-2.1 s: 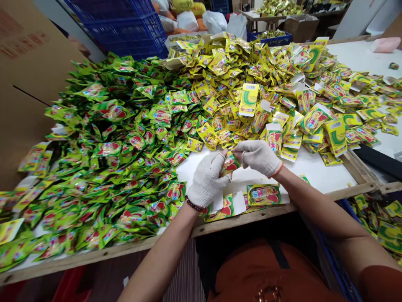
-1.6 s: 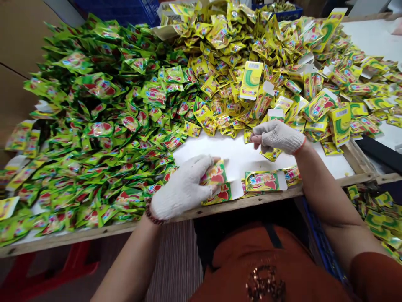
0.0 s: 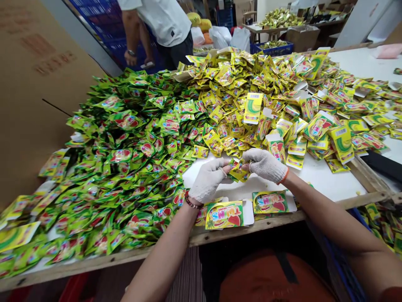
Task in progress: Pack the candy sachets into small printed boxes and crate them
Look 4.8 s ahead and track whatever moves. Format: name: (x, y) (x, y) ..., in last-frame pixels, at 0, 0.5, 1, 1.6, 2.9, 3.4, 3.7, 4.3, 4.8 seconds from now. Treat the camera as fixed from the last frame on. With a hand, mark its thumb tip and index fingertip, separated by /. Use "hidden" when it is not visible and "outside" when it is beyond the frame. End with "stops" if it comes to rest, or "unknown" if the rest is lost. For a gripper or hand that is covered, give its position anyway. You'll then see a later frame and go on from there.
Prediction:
small printed candy box: (252, 107) (252, 107) (255, 101) (238, 138) (235, 166) (235, 166) (233, 166) (234, 165) (236, 184)
bunch of candy sachets: (237, 170) (240, 164) (250, 162) (253, 156) (250, 165) (249, 163) (244, 161) hidden hidden
left hand: (235, 167)/(234, 167) (240, 158)/(234, 163) (263, 109)/(251, 97) (249, 157)/(237, 131) (232, 173)/(233, 162) (235, 171)/(232, 161) (234, 171)/(232, 161) (234, 170)/(232, 163) (236, 160)/(231, 156)
right hand: (243, 167)/(246, 168) (239, 161)/(242, 160) (248, 163)/(247, 160) (255, 150)/(248, 153) (249, 162)/(253, 166) (246, 157)/(246, 154) (243, 162)/(248, 161) (242, 165)/(239, 164) (246, 151)/(252, 158)

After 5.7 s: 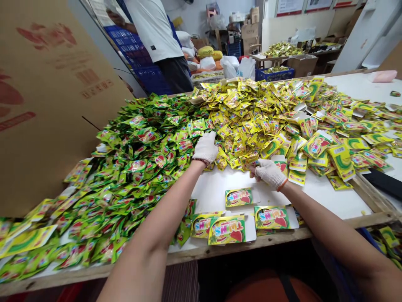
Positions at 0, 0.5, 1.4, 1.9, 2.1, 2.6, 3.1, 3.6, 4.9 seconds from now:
small printed candy box: (274, 146) (274, 146) (274, 146) (271, 149) (261, 149) (235, 173) (237, 179) (236, 176) (240, 192)
bunch of candy sachets: (253, 169) (241, 167) (240, 171) (280, 144) (278, 144) (255, 165) (251, 173) (246, 172) hidden
left hand: (218, 145)/(220, 139) (235, 165)/(229, 161) (243, 174)/(232, 171) (243, 171)/(239, 169) (234, 162)/(237, 163) (244, 181)/(237, 177) (237, 183)/(233, 172) (239, 183)/(232, 169) (232, 158)/(230, 154)
right hand: (249, 169)/(252, 175) (241, 172)/(246, 181) (239, 174)/(243, 171) (276, 142)/(277, 141) (273, 146)/(273, 146) (255, 166)/(254, 162) (247, 172)/(245, 171) (247, 176)/(246, 174) (243, 182)/(243, 171)

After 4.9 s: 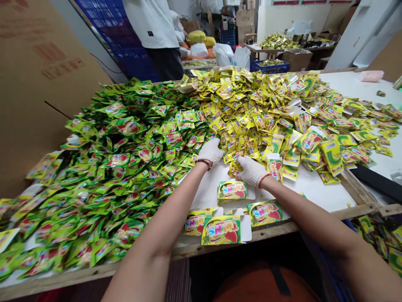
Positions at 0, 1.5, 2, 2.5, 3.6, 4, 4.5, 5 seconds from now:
small printed candy box: (274, 167) (274, 167) (274, 167) (274, 167) (223, 165) (230, 173) (231, 170) (233, 171)
bunch of candy sachets: (236, 164) (230, 163) (234, 162) (234, 160) (251, 153) (246, 161) (244, 161) hidden
left hand: (225, 152)/(223, 148) (235, 167)/(230, 163) (227, 162)/(220, 160) (232, 167)/(222, 165) (227, 172)/(222, 158) (230, 179)/(229, 165) (235, 176)/(229, 162) (234, 179)/(232, 163)
right hand: (236, 177)/(236, 166) (238, 166)/(241, 170) (232, 163)/(240, 165) (231, 166)/(232, 159) (238, 154)/(240, 154) (241, 165)/(242, 165) (242, 163)/(242, 166) (247, 172)/(244, 176)

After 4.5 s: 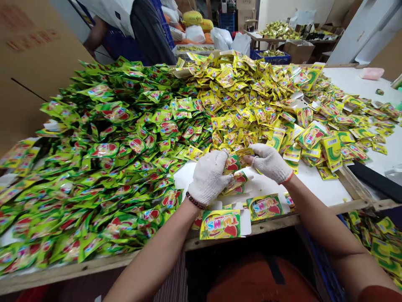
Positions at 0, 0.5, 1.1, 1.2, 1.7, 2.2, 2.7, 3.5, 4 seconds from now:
small printed candy box: (231, 164) (234, 165) (235, 182) (235, 183) (236, 187) stops
small printed candy box: (310, 135) (310, 135) (310, 135) (310, 135) (310, 135) (310, 135) (310, 135) (310, 135) (298, 135)
bunch of candy sachets: hidden hidden hidden (255, 155) (256, 149) (236, 155) (233, 154) (234, 156) (292, 139)
left hand: (233, 170)/(228, 156) (233, 173)/(231, 157) (246, 191)/(237, 178) (241, 176)/(235, 170) (194, 132)/(195, 131) (232, 156)/(225, 154) (234, 157)/(224, 156) (236, 159)/(233, 157) (235, 156)/(232, 155)
right hand: (242, 157)/(241, 159) (247, 166)/(243, 170) (253, 154)/(253, 159) (254, 155)/(252, 151) (256, 152)/(257, 153) (241, 152)/(247, 154) (239, 151)/(243, 153) (234, 160)/(232, 156) (300, 139)/(291, 138)

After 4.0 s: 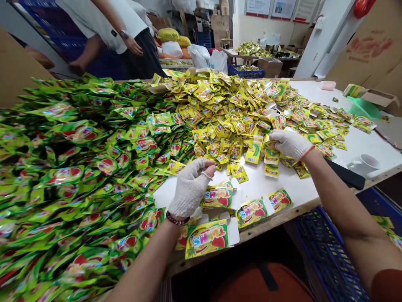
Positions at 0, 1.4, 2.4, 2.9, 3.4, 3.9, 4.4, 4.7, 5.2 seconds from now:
small printed candy box: (274, 141) (206, 167) (215, 177) (215, 176) (226, 191) (219, 195) stops
bunch of candy sachets: (270, 144) (225, 157) (222, 169) hidden hidden hidden hidden hidden hidden
left hand: (217, 166)/(215, 165) (211, 169)/(205, 156) (216, 177)/(213, 167) (216, 177)/(213, 165) (243, 201)/(228, 187) (199, 166)/(193, 164) (176, 146)/(176, 150) (180, 148)/(178, 149) (183, 149)/(181, 152)
right hand: (276, 144)/(270, 144) (219, 153)/(220, 153) (224, 173)/(222, 175) (222, 176)/(221, 178) (238, 152)/(242, 160) (233, 174)/(228, 165) (232, 170)/(229, 166) (239, 174)/(237, 167) (230, 155)/(234, 158)

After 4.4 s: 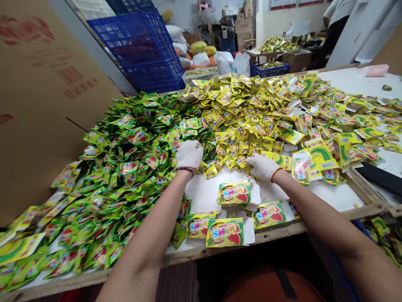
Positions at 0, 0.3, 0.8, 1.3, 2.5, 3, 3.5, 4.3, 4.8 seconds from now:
small printed candy box: (278, 160) (278, 160) (278, 160) (278, 160) (278, 160) (276, 158) (239, 157) (228, 162) (234, 168)
bunch of candy sachets: (247, 166) (253, 169) (253, 162) (235, 163) (234, 162) (283, 156) (243, 168) (251, 156) (245, 161)
left hand: (201, 145)/(202, 150) (205, 148)/(203, 148) (207, 149)/(205, 152) (234, 159)/(230, 159) (234, 165)/(227, 162) (238, 160)/(235, 159) (247, 157)/(243, 155) (229, 169)/(225, 154) (232, 174)/(232, 158)
right hand: (251, 170)/(248, 166) (258, 174)/(257, 167) (248, 155)/(252, 158) (242, 159)/(247, 162) (237, 163)/(245, 164) (276, 162)/(277, 161) (247, 165)/(241, 165) (247, 154)/(248, 146) (244, 157)/(247, 163)

